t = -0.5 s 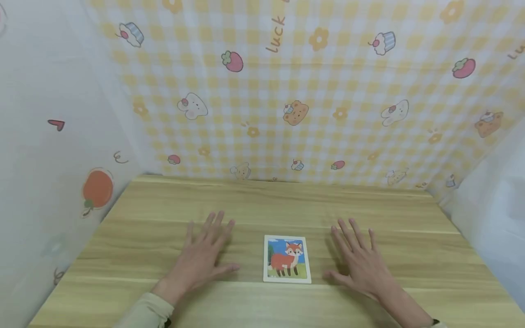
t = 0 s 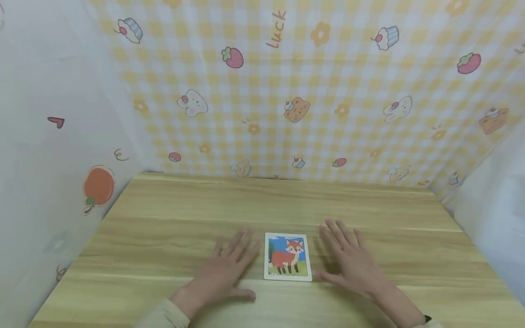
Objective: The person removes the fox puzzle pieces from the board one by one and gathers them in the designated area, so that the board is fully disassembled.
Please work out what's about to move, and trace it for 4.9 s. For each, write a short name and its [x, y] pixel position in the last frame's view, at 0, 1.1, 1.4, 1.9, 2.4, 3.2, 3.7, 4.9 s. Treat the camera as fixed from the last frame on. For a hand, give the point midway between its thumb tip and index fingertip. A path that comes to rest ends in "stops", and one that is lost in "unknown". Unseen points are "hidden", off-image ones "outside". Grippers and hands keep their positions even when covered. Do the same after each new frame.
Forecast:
left hand: [255, 272] [271, 275] stops
right hand: [316, 253] [288, 252] [281, 248] [278, 244] stops

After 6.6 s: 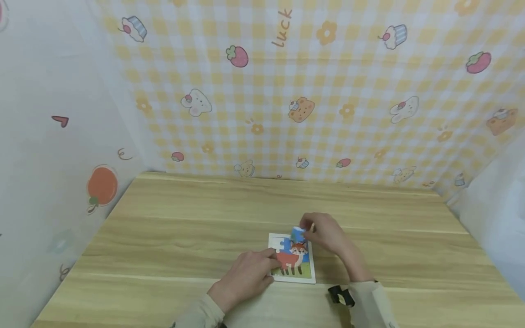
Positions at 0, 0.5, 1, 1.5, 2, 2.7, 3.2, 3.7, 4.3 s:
sky and treetop corner puzzle piece: [299, 234] [317, 243] stops
right hand: [300, 234] [320, 241] [319, 243] [319, 241] [320, 240] [319, 239] [321, 225] [300, 239] [291, 250]

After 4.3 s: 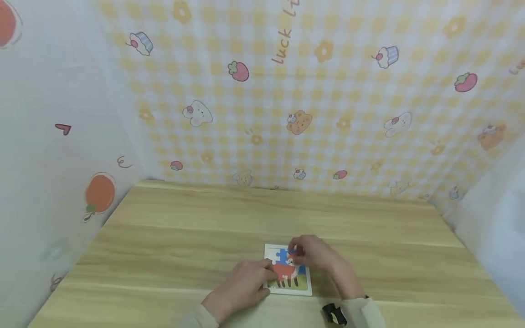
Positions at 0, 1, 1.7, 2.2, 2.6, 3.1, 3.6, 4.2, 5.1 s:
sky and fox ear puzzle piece: [285, 255] [286, 252] [286, 251] [286, 252] [285, 253] [285, 253] [310, 243] [323, 246] [328, 253]
right hand: [288, 259] [290, 255] [291, 256] [290, 257] [290, 258] [289, 256] [313, 244] [328, 247] [334, 255]

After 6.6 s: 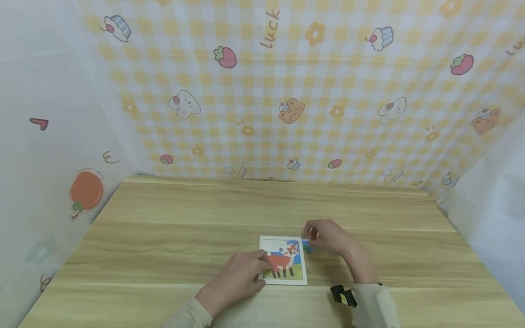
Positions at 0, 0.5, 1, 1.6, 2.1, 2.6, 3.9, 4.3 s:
fox face corner puzzle piece: [293, 247] [293, 247] [292, 247] [292, 246] [292, 245] [293, 245] [315, 236] [333, 238]
right hand: [306, 243] [293, 249] [292, 251] [293, 251] [293, 249] [292, 249] [317, 239] [337, 241]

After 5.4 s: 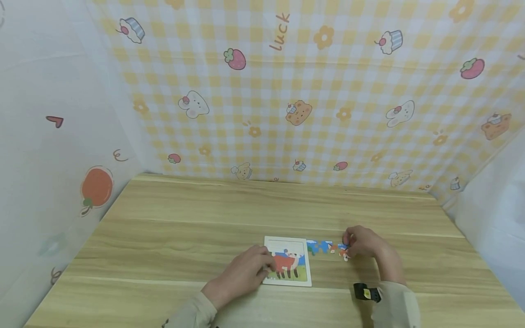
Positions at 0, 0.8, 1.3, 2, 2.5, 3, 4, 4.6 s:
left hand: [268, 273] [270, 272] [266, 253] stops
right hand: [347, 252] [346, 249] [345, 243] [320, 231] [281, 257] [274, 260] stops

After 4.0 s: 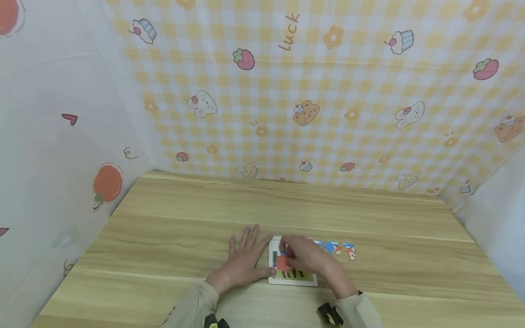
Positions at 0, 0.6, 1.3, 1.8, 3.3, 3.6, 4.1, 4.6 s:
tree and fox back puzzle piece: [279, 259] [279, 260] [278, 258] [279, 259] [315, 243] [325, 252] [321, 260] [322, 261]
right hand: [281, 259] [280, 260] [279, 261] [280, 260] [316, 245] [326, 252] [328, 261] [326, 262]

